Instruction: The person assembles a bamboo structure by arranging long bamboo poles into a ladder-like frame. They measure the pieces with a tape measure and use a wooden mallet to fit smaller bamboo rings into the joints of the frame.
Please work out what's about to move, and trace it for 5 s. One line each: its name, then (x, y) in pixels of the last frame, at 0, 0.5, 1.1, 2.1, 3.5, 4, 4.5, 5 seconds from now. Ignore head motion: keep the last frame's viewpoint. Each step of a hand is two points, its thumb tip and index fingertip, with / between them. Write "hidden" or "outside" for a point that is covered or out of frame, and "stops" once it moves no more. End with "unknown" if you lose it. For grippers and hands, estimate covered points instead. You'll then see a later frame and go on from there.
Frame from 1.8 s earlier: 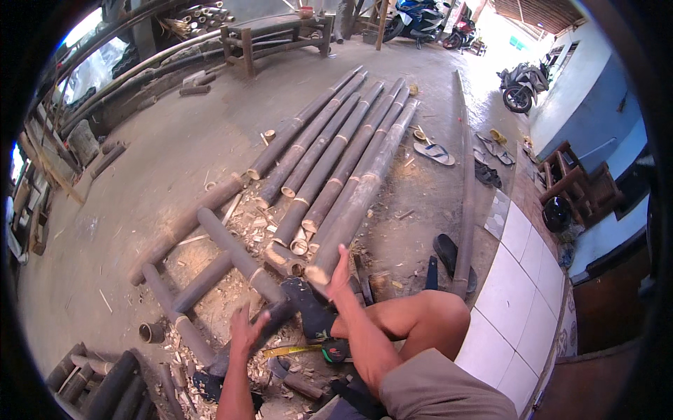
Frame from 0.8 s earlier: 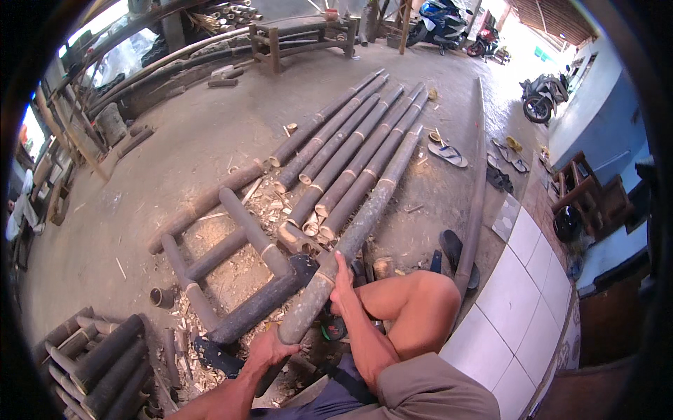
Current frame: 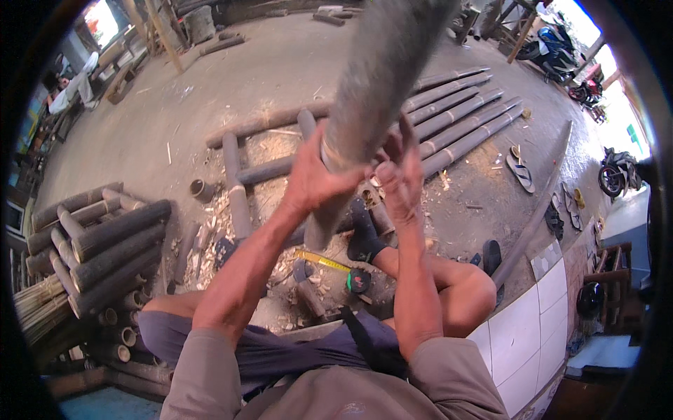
long bamboo pole: (370, 94) (246, 109) (261, 124) (283, 127) (294, 140) (420, 172) (443, 209) (425, 205)
left hand: (368, 175)/(344, 129) (290, 149)/(262, 128) (293, 147)/(273, 134) (309, 148)/(276, 131) (315, 149)/(286, 129) (352, 221)/(327, 186) (326, 265)/(313, 237) (333, 269)/(315, 248)
right hand: (366, 176)/(387, 129) (313, 254)/(322, 241) (308, 294)/(313, 272) (321, 246)/(325, 252) (318, 242)/(333, 233) (403, 154)/(409, 136) (450, 195)/(447, 202) (418, 201)/(421, 212)

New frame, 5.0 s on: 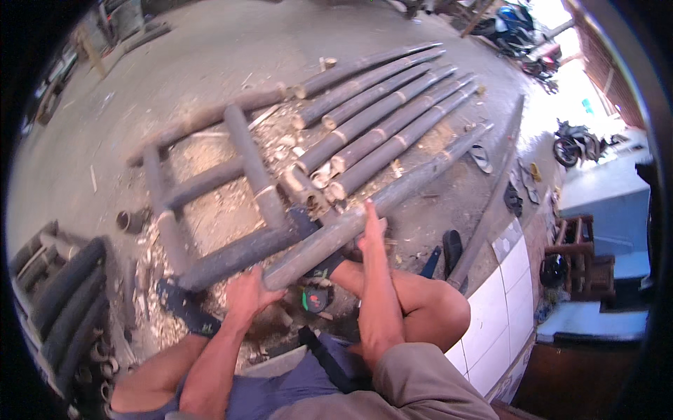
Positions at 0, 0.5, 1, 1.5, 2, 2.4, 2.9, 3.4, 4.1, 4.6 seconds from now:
long bamboo pole: (379, 205) (400, 177) (419, 168) stops
wooden-handled chisel: (250, 322) (250, 322) (270, 303) (266, 278) (138, 235) (90, 236) (97, 226) (105, 212) (148, 184) (282, 252)
wooden club mallet: (374, 306) (374, 306) (374, 306) (374, 306) (385, 284) (455, 244) (489, 226) (524, 204) (377, 221) (374, 261)
left hand: (285, 295)/(261, 272) (324, 259)/(314, 237) (283, 308)/(288, 298) (281, 281)/(266, 264) (161, 219)/(155, 222) (93, 225)/(95, 227) (104, 214)/(103, 219) (114, 204)/(112, 210) (173, 182)/(160, 178) (314, 249)/(304, 235)
right hand: (370, 200)/(373, 208) (363, 194)/(368, 199) (423, 177)/(426, 177) (391, 278)/(400, 267) (380, 279)/(390, 267) (416, 243)/(426, 232) (462, 226)/(470, 218) (491, 232)/(495, 224) (403, 267)/(381, 256) (367, 321)/(382, 284)

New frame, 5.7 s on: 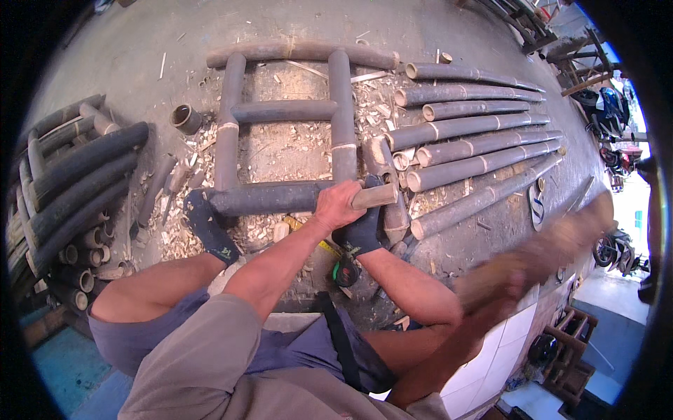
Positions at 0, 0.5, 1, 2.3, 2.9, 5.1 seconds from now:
wooden-handled chisel: (363, 198) (359, 199) (356, 200) (155, 112) (189, 147) hidden
wooden club mallet: (531, 257) (533, 282) (388, 235) (382, 216) (377, 213) (56, 173)
left hand: (363, 208)/(358, 193) (360, 208)/(355, 193) (357, 208)/(352, 194) (159, 99)/(155, 106) (195, 134)/(201, 141) (272, 187)/(263, 176)
right hand: (463, 271)/(476, 254) (460, 278)/(473, 260) (389, 276)/(411, 246) (357, 265)/(392, 234) (339, 277)/(383, 241) (170, 220)/(93, 157)

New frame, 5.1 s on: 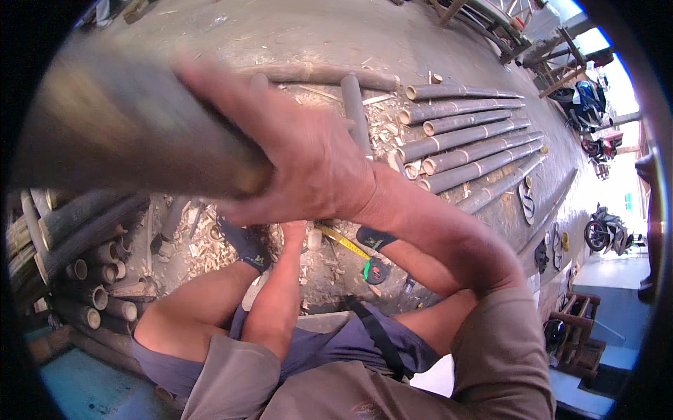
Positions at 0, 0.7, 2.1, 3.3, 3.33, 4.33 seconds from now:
wooden-handled chisel: hidden hidden (288, 185) (297, 199) (299, 198) (381, 197)
wooden club mallet: (142, 131) (200, 160) (348, 126) (292, 164) (297, 158) (489, 222)
left hand: (300, 199)/(291, 189) (298, 199)/(288, 188) (302, 176)/(300, 180) (298, 185)/(297, 176) (300, 181)/(299, 173) (384, 209)/(379, 191)
right hand: (264, 201)/(216, 119) (267, 188)/(218, 129) (372, 203)/(394, 138) (341, 193)/(320, 138) (349, 193)/(331, 136) (438, 256)/(444, 248)

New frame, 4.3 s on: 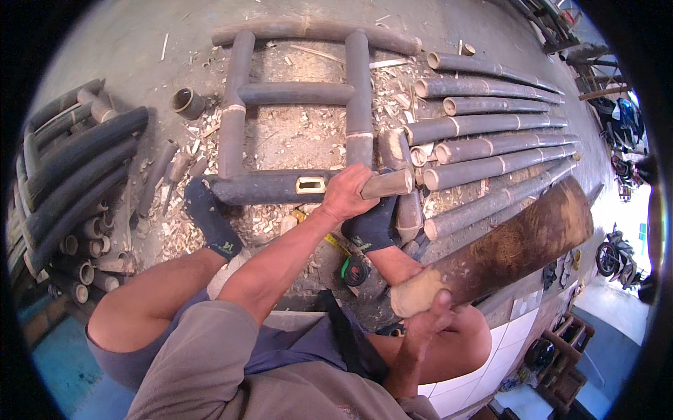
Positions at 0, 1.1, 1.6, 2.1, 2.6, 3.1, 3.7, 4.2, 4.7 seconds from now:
wooden-handled chisel: (373, 187) (362, 186) (249, 158) (263, 166) (289, 174) (372, 180) (385, 195) (379, 188) (378, 189)
wooden club mallet: (500, 250) (405, 223) (366, 204) (220, 126) (230, 128) (449, 215) (443, 220) (468, 227) (470, 221)
left hand: (375, 201)/(372, 179) (365, 198)/(361, 181) (262, 144)/(261, 148) (281, 157)/(279, 153) (312, 172)/(305, 157) (369, 190)/(369, 171) (382, 205)/(379, 184) (383, 200)/(376, 179) (378, 201)/(372, 185)
right hand: (424, 281)/(438, 264) (391, 249)/(410, 235) (351, 250)/(378, 217) (290, 189)/(275, 109) (307, 189)/(286, 105) (410, 252)/(440, 238) (424, 251)/(448, 240) (436, 277)/(466, 257) (431, 249)/(466, 232)

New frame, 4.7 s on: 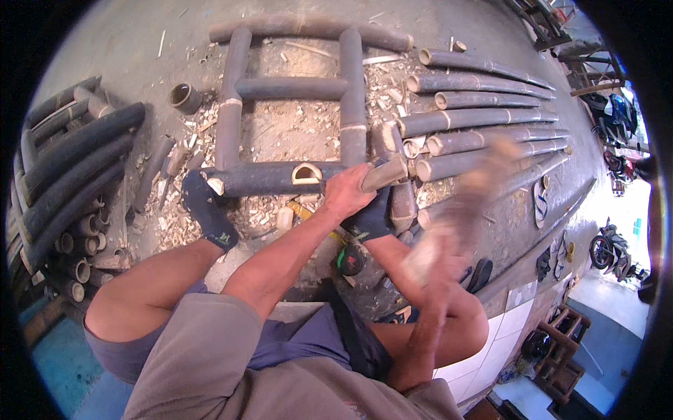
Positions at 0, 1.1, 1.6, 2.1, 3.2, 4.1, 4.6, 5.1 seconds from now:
wooden-handled chisel: (372, 180) (334, 156) (250, 165) (265, 191) (387, 204) (365, 185) (368, 188) (259, 154)
wooden club mallet: (463, 208) (425, 205) (276, 121) (158, 171) (452, 166) (411, 213) (448, 216) (385, 201)
left hand: (373, 191)/(367, 176) (344, 167)/(335, 147) (268, 156)/(269, 165) (268, 171)/(266, 165) (391, 215)/(382, 193) (368, 197)/(360, 182) (364, 200)/(358, 184) (278, 150)/(274, 152)
right hand: (426, 235)/(459, 219) (410, 241)/(437, 219) (296, 213)/(340, 128) (236, 210)/(190, 144) (422, 240)/(478, 197) (407, 246)/(434, 226) (407, 242)/(430, 229) (376, 235)/(405, 206)

